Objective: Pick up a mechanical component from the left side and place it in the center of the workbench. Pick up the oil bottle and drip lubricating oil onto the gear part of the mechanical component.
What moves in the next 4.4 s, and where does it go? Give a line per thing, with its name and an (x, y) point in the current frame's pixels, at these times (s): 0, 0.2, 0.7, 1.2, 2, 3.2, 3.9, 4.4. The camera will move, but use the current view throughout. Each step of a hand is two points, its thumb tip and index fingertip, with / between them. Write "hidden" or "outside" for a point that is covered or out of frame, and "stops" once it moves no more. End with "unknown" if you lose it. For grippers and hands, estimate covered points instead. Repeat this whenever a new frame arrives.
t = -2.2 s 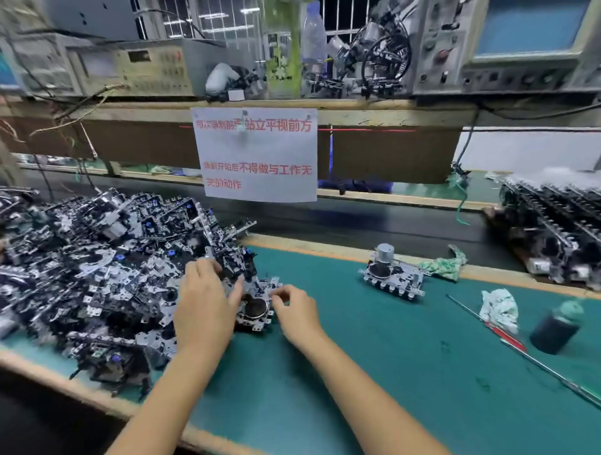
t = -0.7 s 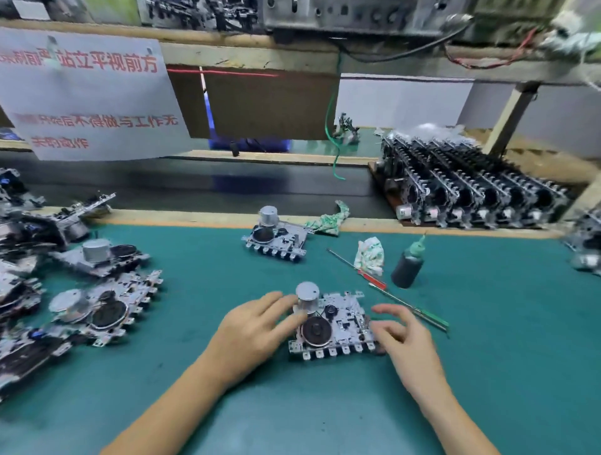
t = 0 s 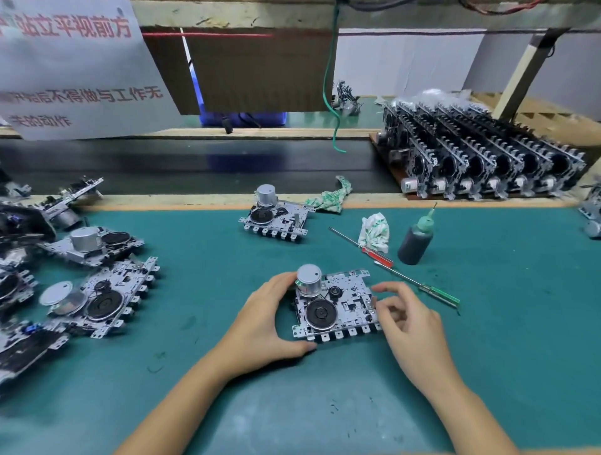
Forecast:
metal cassette mechanism with motor: (335, 304) (335, 309) (334, 310) (338, 314) (342, 317) (316, 272) (314, 267) (312, 265)
dark oil bottle with green nozzle: (416, 239) (416, 239) (416, 239) (416, 239) (420, 241) (395, 255) (380, 259) (428, 235)
left hand: (319, 345)/(309, 271) (322, 345)/(313, 274) (333, 358)/(311, 277) (335, 367)/(315, 275) (330, 268)/(337, 267) (345, 269)/(324, 292) unknown
right hand: (375, 307)/(369, 299) (376, 311)/(371, 302) (377, 311)/(368, 300) (379, 303)/(374, 296) (411, 237)/(425, 231) (388, 239)/(375, 249) (372, 247)/(357, 259) (429, 218)/(426, 226)

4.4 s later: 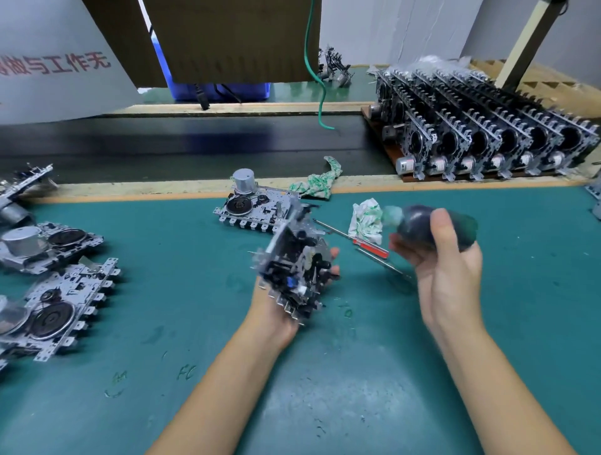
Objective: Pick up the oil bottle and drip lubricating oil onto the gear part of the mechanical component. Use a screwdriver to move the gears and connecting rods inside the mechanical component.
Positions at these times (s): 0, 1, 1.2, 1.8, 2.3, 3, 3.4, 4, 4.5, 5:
metal cassette mechanism with motor: (296, 263) (312, 305) (313, 317) (290, 282) (297, 287) (298, 288) (298, 290) (300, 292) (301, 292) (304, 295)
dark oil bottle with green nozzle: (430, 228) (413, 235) stops
green-handled screwdriver: (390, 266) (390, 266) (390, 266) (390, 266) (371, 279) (371, 334) (373, 338) (375, 338) (383, 341) (387, 345)
left hand: (299, 253)/(344, 226) (309, 282)/(312, 265) (315, 295)/(315, 272) (258, 230)/(329, 244) (278, 244)/(327, 263) (284, 247)/(330, 267) (287, 247)/(331, 267) (292, 250)/(332, 274) (277, 243)/(330, 272) (282, 243)/(331, 271)
right hand: (432, 208)/(428, 217) (322, 363)/(323, 250) (326, 358)/(325, 278) (309, 284)/(316, 301) (369, 269)/(367, 261) (326, 297)/(342, 327) (329, 295)/(343, 330) (328, 300)/(350, 334) (322, 295)/(366, 331) (323, 298)/(372, 335)

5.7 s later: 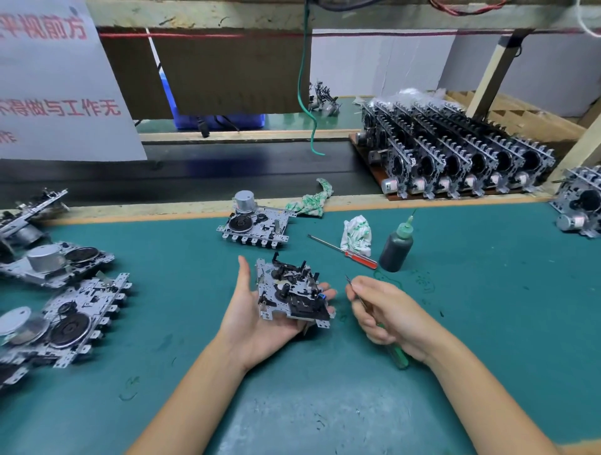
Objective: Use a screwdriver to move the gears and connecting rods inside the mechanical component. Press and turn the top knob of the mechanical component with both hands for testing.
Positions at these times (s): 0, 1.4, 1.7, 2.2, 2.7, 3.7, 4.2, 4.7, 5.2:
metal cassette mechanism with motor: (293, 292) (319, 333) (322, 337) (322, 337) (324, 340) (330, 339) (328, 339) (332, 345) (324, 345)
left hand: (245, 252)/(314, 275) (284, 316)/(254, 345) (329, 397)/(280, 386) (313, 394)/(264, 382) (323, 392)/(266, 387) (312, 378)/(264, 388) (324, 385)/(267, 385) (335, 418)/(271, 396) (321, 386)/(261, 393)
right hand: (350, 283)/(350, 300) (342, 364)/(373, 349) (346, 361)/(381, 352) (343, 366)/(382, 363) (343, 379)/(384, 370) (346, 384)/(388, 372) (345, 379)/(382, 372) (347, 381)/(388, 371) (343, 394)/(383, 377)

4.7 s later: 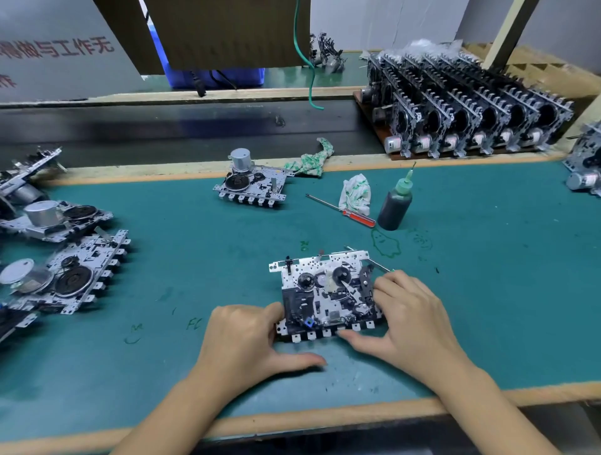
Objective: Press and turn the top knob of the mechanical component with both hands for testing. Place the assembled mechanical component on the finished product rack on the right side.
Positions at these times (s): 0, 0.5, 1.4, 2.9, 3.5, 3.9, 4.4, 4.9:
metal cassette mechanism with motor: (326, 296) (317, 298) (320, 300) (337, 295) (338, 297) (336, 295) (331, 293) (527, 235)
left hand: (326, 359)/(266, 341) (314, 332)/(257, 338) (320, 351)/(261, 346) (330, 271)/(341, 265) (326, 273)/(342, 267) (331, 273)/(349, 259) (325, 269)/(316, 268) (573, 169)/(555, 157)
right hand: (339, 328)/(380, 320) (335, 340)/(375, 326) (339, 332)/(376, 325) (332, 301)/(337, 276) (355, 312)/(368, 297) (367, 291)/(364, 260) (320, 277)/(353, 271) (558, 187)/(600, 200)

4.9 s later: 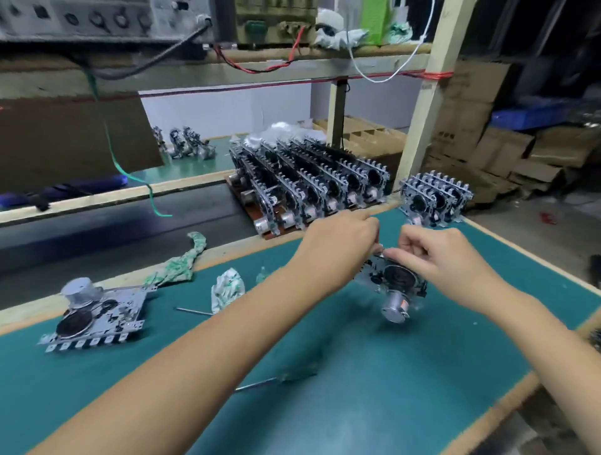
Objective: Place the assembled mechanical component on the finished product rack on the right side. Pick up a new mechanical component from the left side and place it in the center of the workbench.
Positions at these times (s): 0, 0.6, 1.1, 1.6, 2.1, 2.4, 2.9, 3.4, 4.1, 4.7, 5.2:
metal cassette mechanism with motor: (392, 281) (407, 213) stops
metal cassette mechanism with motor: outside outside outside outside outside outside (132, 429) (141, 422) (146, 434) (146, 432) (140, 440)
metal cassette mechanism with motor: outside outside outside outside outside outside (83, 368) (104, 354) (135, 359) outside outside
left hand: (386, 237)/(374, 227) (393, 206)/(397, 172) (370, 214)/(374, 209) outside/(43, 454) outside outside (121, 416)/(116, 388) (124, 360)/(115, 347) (135, 378)/(144, 360) outside (124, 427)/(110, 388)
right hand: (383, 253)/(410, 260) (401, 179)/(412, 185) (369, 213)/(377, 221) outside outside outside (217, 374)/(189, 374) (199, 370)/(192, 377) (204, 383)/(208, 380) (206, 392)/(214, 390) (206, 389)/(214, 391)

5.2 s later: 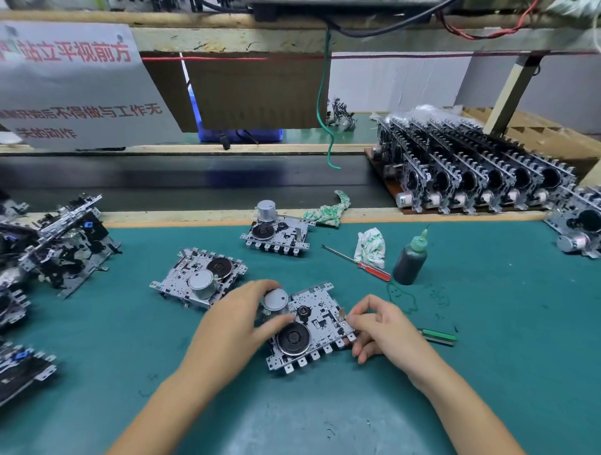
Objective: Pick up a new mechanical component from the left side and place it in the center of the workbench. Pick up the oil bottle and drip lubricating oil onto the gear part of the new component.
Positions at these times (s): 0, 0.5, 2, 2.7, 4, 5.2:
green-handled screwdriver: (429, 335) (429, 335) (429, 335) (429, 335) (383, 339) (385, 345)
metal cassette mechanism with motor: (306, 327) (350, 324) (354, 314) (342, 291) (313, 299) (316, 299)
left hand: (298, 313)/(284, 284) (342, 304)/(335, 279) (339, 368)/(334, 262) (303, 273)/(354, 293) (295, 268)/(345, 293) (296, 268)/(346, 292)
right hand: (345, 317)/(352, 320) (403, 298)/(401, 308) (359, 368)/(350, 270) (348, 308)/(305, 307) (340, 313)/(353, 342) (339, 313)/(359, 344)

